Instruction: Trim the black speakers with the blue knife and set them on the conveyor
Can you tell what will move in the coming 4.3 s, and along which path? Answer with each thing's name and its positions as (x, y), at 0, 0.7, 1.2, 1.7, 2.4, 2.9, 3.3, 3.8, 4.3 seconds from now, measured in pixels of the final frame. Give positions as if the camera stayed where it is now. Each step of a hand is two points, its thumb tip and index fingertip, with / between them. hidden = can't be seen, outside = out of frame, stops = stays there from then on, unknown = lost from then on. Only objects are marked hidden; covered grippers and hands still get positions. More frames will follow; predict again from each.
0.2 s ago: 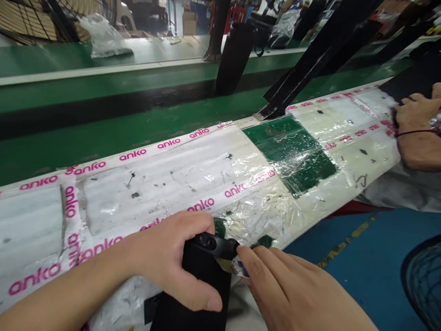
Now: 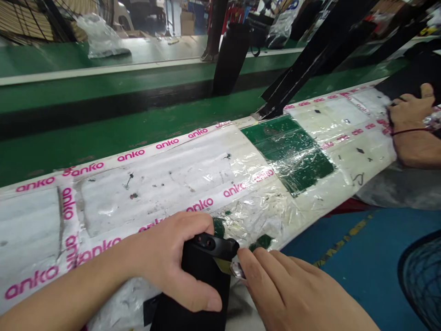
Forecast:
blue utility knife: (236, 268) (240, 258) (266, 285) (315, 282) (239, 257) (237, 261) (235, 258) (231, 254) (233, 247)
black cylindrical speaker: (197, 285) (204, 305) (215, 304) (209, 293) (207, 279) (208, 273) (209, 271) (211, 269) (210, 285)
left hand: (226, 313)/(199, 251) (234, 299)/(206, 260) (243, 310)/(210, 273) (229, 274)/(200, 248) (225, 284)/(197, 248) (230, 284)/(198, 247) (234, 287)/(198, 248) (225, 281)/(199, 248) (223, 276)/(202, 251)
right hand: (259, 274)/(235, 255) (270, 270)/(255, 270) (298, 291)/(274, 298) (313, 287)/(292, 260) (257, 257)/(235, 249) (258, 260)/(234, 249) (262, 264)/(236, 255) (267, 272)/(239, 253) (265, 262)/(240, 250)

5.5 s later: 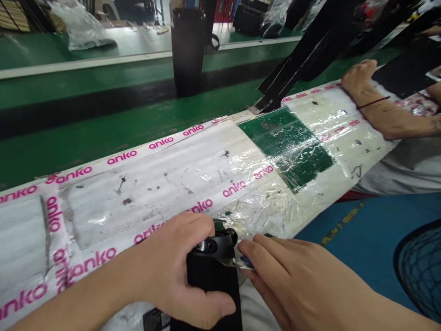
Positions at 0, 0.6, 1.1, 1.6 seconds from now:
blue utility knife: (245, 262) (239, 260) (263, 266) (294, 273)
black cylindrical speaker: (211, 283) (210, 281) (209, 296) (235, 289)
left hand: (234, 299)/(198, 259) (234, 298)/(200, 259) (226, 274)/(196, 258) (225, 323)/(222, 248)
right hand: (256, 258)/(240, 263) (265, 270)/(250, 276) unknown

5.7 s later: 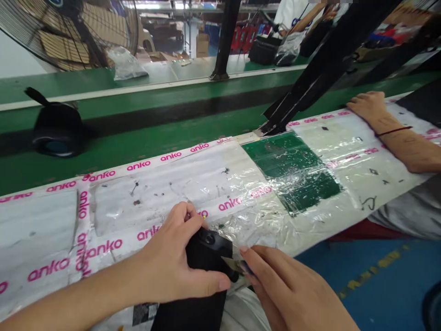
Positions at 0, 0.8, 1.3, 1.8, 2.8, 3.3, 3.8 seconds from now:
blue utility knife: (245, 268) (242, 267) (237, 261) (261, 301) (248, 283) (243, 276) (240, 276)
black cylindrical speaker: (196, 280) (203, 271) (204, 282) (209, 293) (203, 300) (211, 282) (212, 276)
left hand: (230, 285)/(206, 242) (227, 287)/(216, 251) (227, 270)/(209, 250) (212, 263)/(212, 244) (221, 293)/(203, 257) (222, 298)/(215, 262) (224, 301)/(213, 262)
right hand: (260, 273)/(236, 252) (261, 274)/(241, 259) (253, 275)/(240, 265) (231, 322)/(240, 270) unknown

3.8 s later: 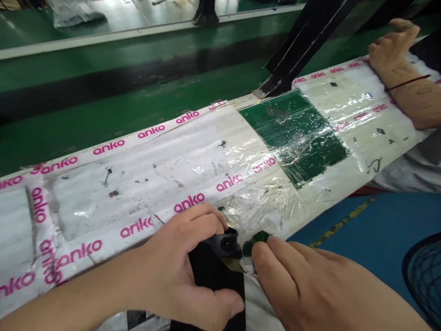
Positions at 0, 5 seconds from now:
blue utility knife: (247, 265) (247, 247)
black cylindrical speaker: (215, 278) outside
left hand: (232, 304)/(215, 262) (178, 295)/(152, 222)
right hand: (283, 272)/(254, 265) (251, 224)/(236, 229)

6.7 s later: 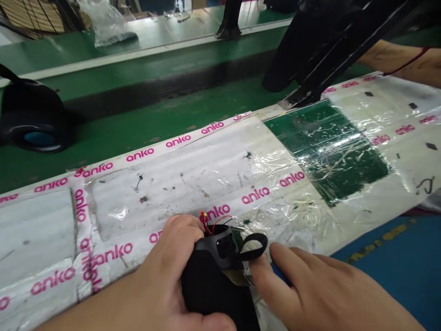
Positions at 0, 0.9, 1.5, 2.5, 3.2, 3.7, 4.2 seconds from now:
blue utility knife: (265, 272) (255, 285) (248, 282) (248, 282) (245, 274) (246, 264) (250, 274)
black cylindrical speaker: (217, 287) (211, 303) (211, 293) (212, 291) (213, 290) (219, 308) (219, 306)
left hand: outside/(210, 257) outside/(213, 260) outside/(213, 260) outside/(209, 262) (229, 327)/(211, 262) (236, 319)/(216, 262) outside/(220, 263)
right hand: (289, 283)/(246, 262) (295, 300)/(252, 276) (294, 298)/(246, 271) (298, 306)/(246, 276) (292, 292)/(243, 260) (273, 268)/(242, 254) (283, 283)/(249, 268)

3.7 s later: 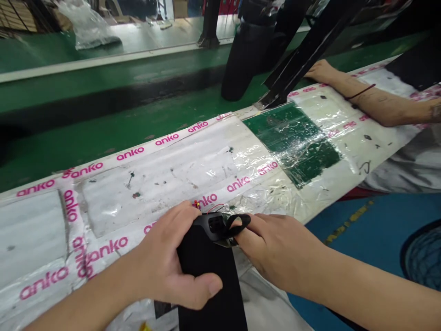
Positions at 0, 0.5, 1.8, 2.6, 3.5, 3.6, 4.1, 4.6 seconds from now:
blue utility knife: (233, 242) (237, 247) (236, 251) (234, 239) (294, 262) (291, 260) (246, 252) (238, 252)
black cylindrical speaker: (210, 271) (210, 269) (209, 264) (215, 275) (242, 272) (236, 273) (200, 282) (200, 273)
left hand: (224, 277)/(207, 237) (231, 289)/(210, 237) (225, 287)/(208, 235) (227, 278)/(212, 234) (245, 295)/(220, 227) (248, 299)/(220, 236) (229, 304)/(206, 250) (227, 304)/(207, 248)
right hand: (255, 242)/(230, 232) (263, 251)/(235, 242) (265, 259)/(236, 246) (262, 246)/(242, 242) (272, 254)/(264, 231) (265, 264)/(254, 239) (255, 255)/(235, 237) (256, 253)/(230, 238)

